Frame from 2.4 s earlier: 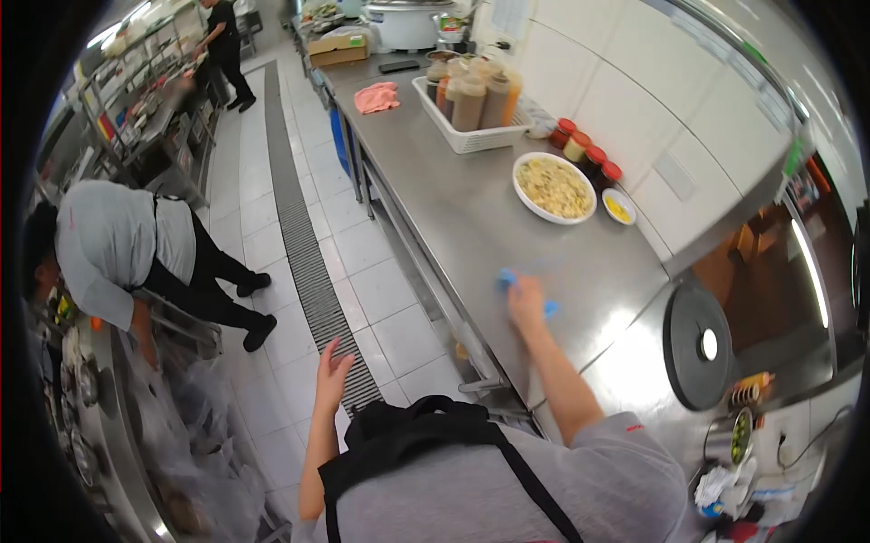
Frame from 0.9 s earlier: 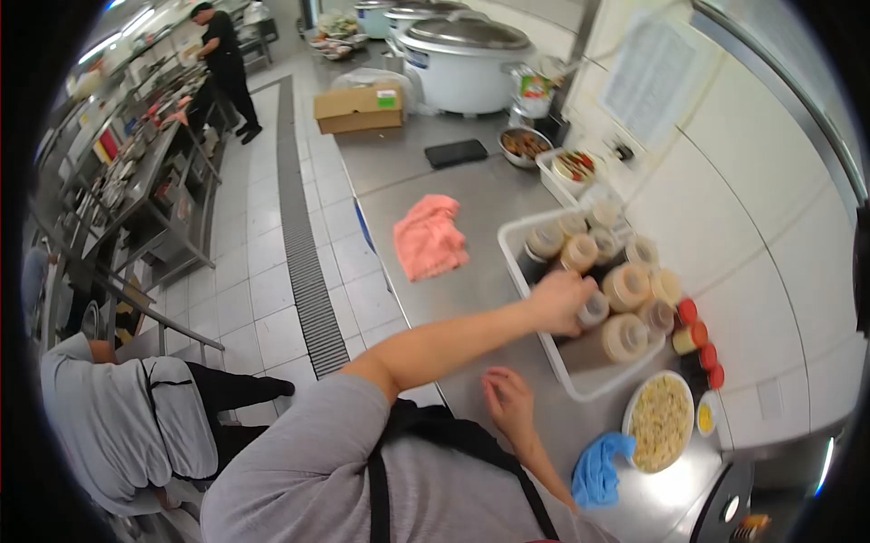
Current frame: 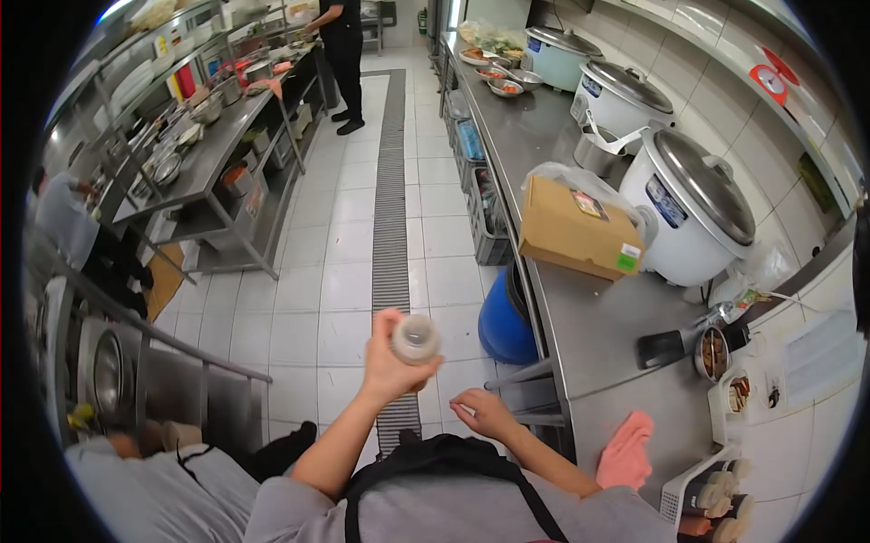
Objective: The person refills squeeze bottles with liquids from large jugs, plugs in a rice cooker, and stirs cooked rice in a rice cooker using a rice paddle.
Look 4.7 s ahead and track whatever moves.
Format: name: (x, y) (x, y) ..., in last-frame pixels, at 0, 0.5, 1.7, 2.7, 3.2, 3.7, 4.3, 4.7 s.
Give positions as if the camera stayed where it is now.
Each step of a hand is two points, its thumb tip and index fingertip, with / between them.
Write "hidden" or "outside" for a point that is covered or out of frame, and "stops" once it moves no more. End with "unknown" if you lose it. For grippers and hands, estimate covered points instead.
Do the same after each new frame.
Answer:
squeeze bottle of brown liquid: (415, 348) (339, 197) (375, 51) (392, 24) (382, 18) (362, 14) (333, 15) (312, 19)
translucent squeeze bottle nozzle cap: (416, 335) (325, 185) (368, 47) (388, 22) (380, 17) (359, 13) (332, 12) (311, 18)
left hand: (445, 360)/(417, 320) (347, 170)/(334, 163) (382, 40)/(376, 38) (396, 17)/(391, 16) (385, 12)/(381, 11) (365, 8)/(360, 8) (335, 7)/(334, 7) (316, 10)/(311, 10)
right hand: (456, 403)/(457, 401) (441, 180)/(442, 182) (440, 96)/(443, 100) (417, 24)/(417, 27) (428, 60)/(429, 62) (367, 13)/(362, 11) (334, 12)/(332, 13) (312, 15)/(310, 15)

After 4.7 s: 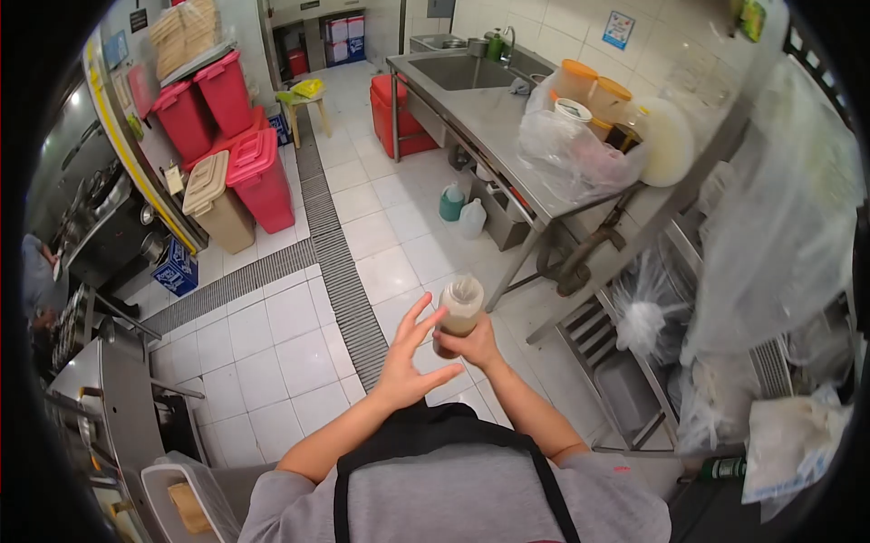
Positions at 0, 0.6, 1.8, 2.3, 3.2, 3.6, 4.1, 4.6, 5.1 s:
squeeze bottle of brown liquid: (457, 318) (490, 150) (496, 98) stops
translucent squeeze bottle nozzle cap: (464, 291) (493, 133) (501, 78) stops
large clear jug of dark oil: (627, 132) (627, 132) (629, 139) (628, 128) (521, 71) (512, 85) (502, 86) stops
yellow jug cap: (643, 110) (643, 110) (643, 110) (655, 106) (563, 59) (513, 43) (512, 46) (510, 49) (490, 63)
left hand: (451, 357)/(434, 302) (492, 125)/(497, 103) (499, 58)/(501, 48) (485, 58)/(488, 54) (536, 46)/(541, 45) (507, 46)/(523, 45) (517, 49)/(512, 53) (506, 48)/(514, 51) (494, 65)/(506, 63)
right hand: (436, 333)/(448, 297) (476, 142)/(489, 130) (631, 135)/(635, 149) (635, 118)/(639, 125) (524, 70)/(533, 77) (512, 74)/(519, 81) (502, 75)/(509, 81) stops

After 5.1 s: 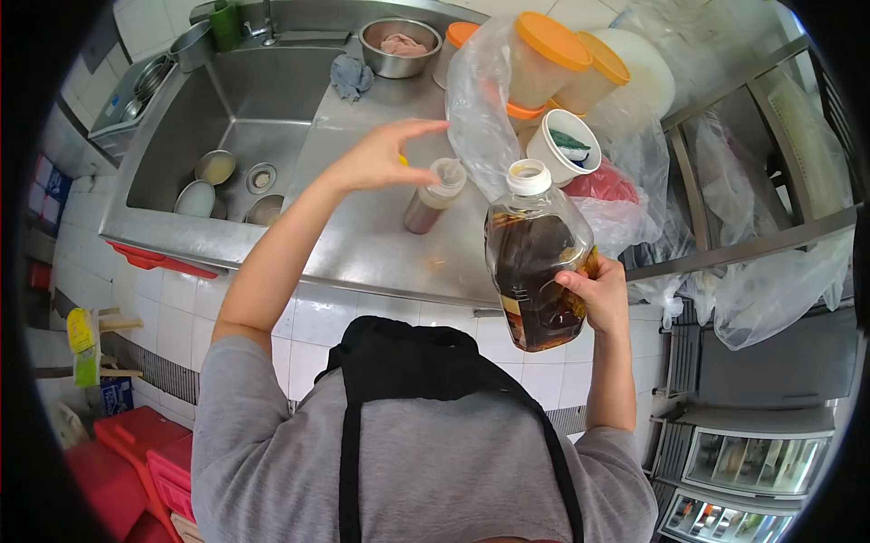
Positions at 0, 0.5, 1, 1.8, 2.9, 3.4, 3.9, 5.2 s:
translucent squeeze bottle nozzle cap: (446, 174) (446, 141) (402, 137) (388, 142) (392, 143) (438, 164) (448, 175) (448, 175)
large clear jug of dark oil: (540, 263) (532, 258) (530, 240) (535, 232) (534, 231) (529, 234) (554, 257) (683, 127)
yellow jug cap: (402, 160) (415, 140) (371, 144) (357, 151) (358, 153) (408, 160) (419, 129) (725, 95)
left hand: (428, 164)/(441, 130) (446, 159)/(456, 127) (405, 152)/(405, 119) (391, 156)/(388, 123) (391, 161)/(390, 126) (438, 180)/(442, 144) (469, 132)/(466, 93) (406, 186)/(372, 151)
right hand: (554, 270)/(574, 274) (536, 259)/(568, 261) (528, 243)/(571, 238) (532, 237)/(577, 229) (533, 236)/(576, 228) (540, 232)/(562, 234) (563, 267)/(589, 271) (717, 140)/(696, 144)

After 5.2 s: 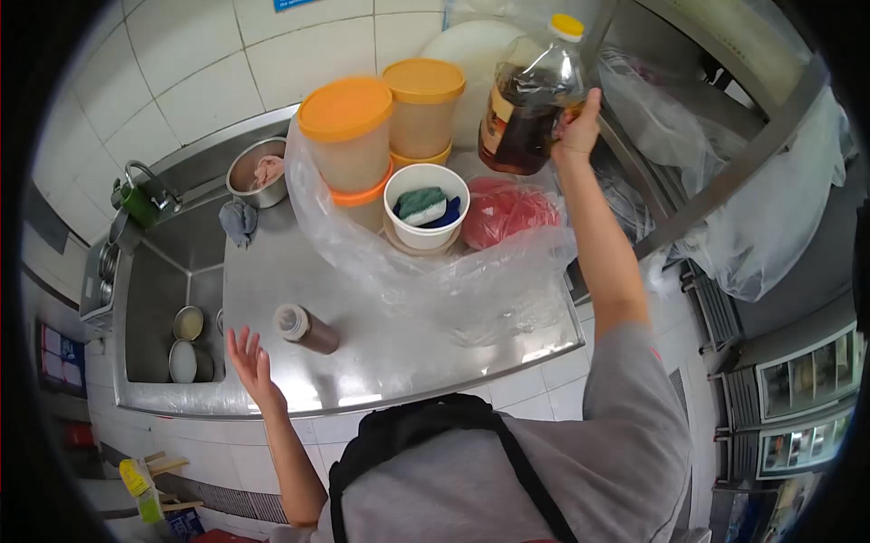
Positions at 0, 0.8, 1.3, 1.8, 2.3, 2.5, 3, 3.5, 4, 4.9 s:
squeeze bottle of brown liquid: (311, 331) (308, 326) (385, 410) (541, 487) (665, 521) (695, 500) (749, 484) (770, 476) (778, 481) outside
translucent squeeze bottle nozzle cap: (290, 322) (295, 315) (371, 429) (576, 515) (693, 533) (720, 509) (765, 485) (783, 476) (786, 482) outside
large clear jug of dark oil: (531, 106) (486, 129) (486, 129) (486, 129) hidden hidden hidden hidden hidden hidden
yellow jug cap: (567, 24) (493, 81) (493, 81) (493, 81) hidden hidden hidden hidden hidden hidden
left hand: (260, 346)/(229, 324) (330, 330)/(304, 307) (405, 426)/(400, 395) (540, 504)/(559, 479) (655, 531)/(668, 518) (686, 510)/(696, 499) (746, 489)/(747, 487) (766, 480)/(770, 477) (777, 484)/(779, 483) unknown
right hand: (596, 88)/(572, 112) (423, 191)/(417, 161) (400, 440)/(400, 413) (565, 517)/(580, 488) (677, 535)/(689, 523) (706, 511)/(715, 502) (757, 482)/(761, 479) (778, 472)/(780, 472) (783, 478)/(784, 483) outside

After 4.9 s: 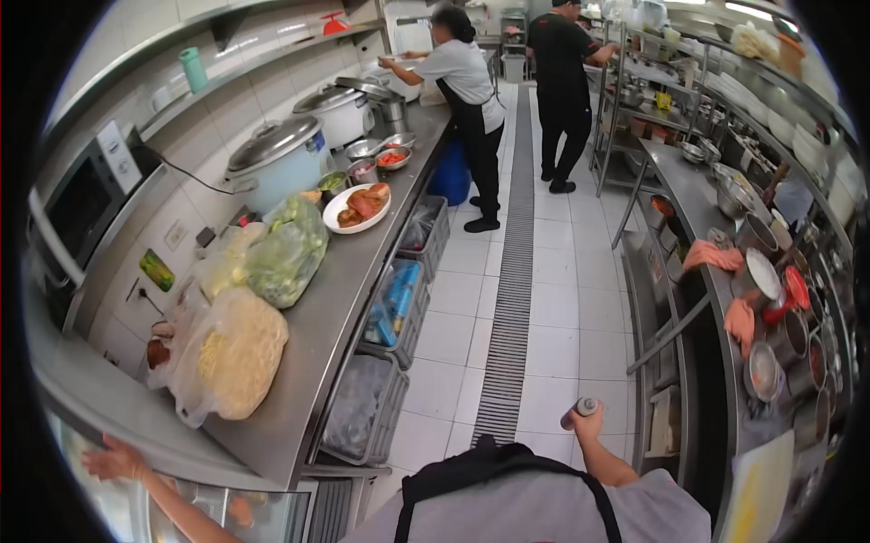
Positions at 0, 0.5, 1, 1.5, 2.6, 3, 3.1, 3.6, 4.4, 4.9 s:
squeeze bottle of brown liquid: (578, 414) (594, 319) (557, 199) (572, 187) (524, 161) (516, 164) (515, 163) (471, 122) (424, 108) (420, 110)
translucent squeeze bottle nozzle cap: (587, 405) (600, 308) (563, 194) hidden (527, 154) (522, 157) (519, 157) (478, 116) (426, 103) (419, 106)
left hand: (99, 425)/(83, 448) (367, 209)/(334, 202) (452, 148)/(448, 142) (415, 108)/(418, 110) (367, 125)/(369, 124) (368, 125)/(370, 124) (368, 125)/(370, 124) (367, 126)/(370, 125) (373, 123)/(376, 125) (378, 109)/(377, 113)
right hand: (571, 406)/(593, 396) (588, 309)/(607, 304) (554, 197)/(564, 193) (561, 190)/(569, 187) (518, 158)/(526, 155) (512, 161)/(520, 159) (510, 161)/(518, 159) (471, 123)/(473, 117) (423, 109)/(424, 102) (417, 112)/(418, 106)

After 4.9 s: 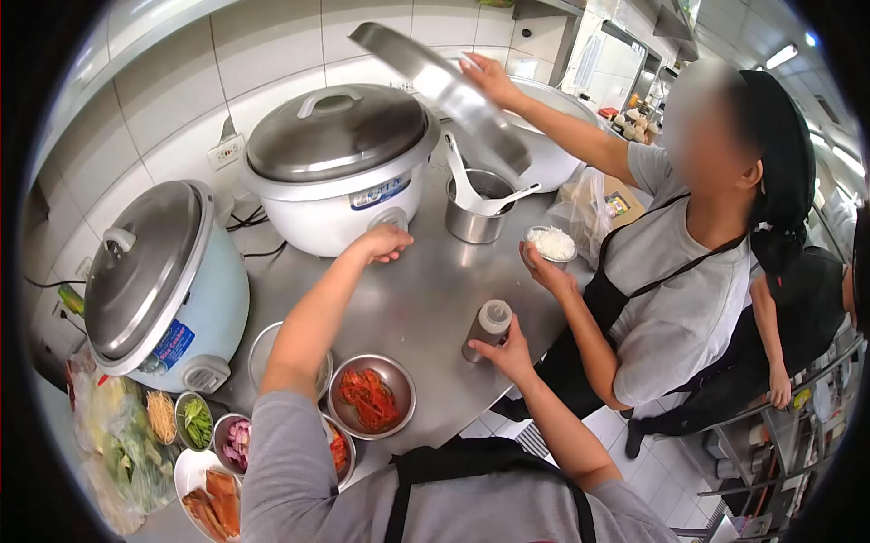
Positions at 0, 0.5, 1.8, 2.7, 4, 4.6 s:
squeeze bottle of brown liquid: (487, 333) (463, 293) (424, 310) (563, 276) (626, 177) (638, 163)
translucent squeeze bottle nozzle cap: (496, 315) (467, 271) (414, 303) (571, 263) (628, 168) (644, 156)
left hand: (411, 235)/(408, 237) (380, 249)/(376, 245) (450, 312)/(424, 297) (374, 241)/(373, 241) (513, 262)/(498, 260) (376, 210)/(361, 212)
right hand: (472, 338)/(496, 307) (455, 296)/(472, 268) (442, 200)/(441, 198) (568, 275)/(571, 250) (624, 170)/(631, 165) (661, 159)/(650, 153)

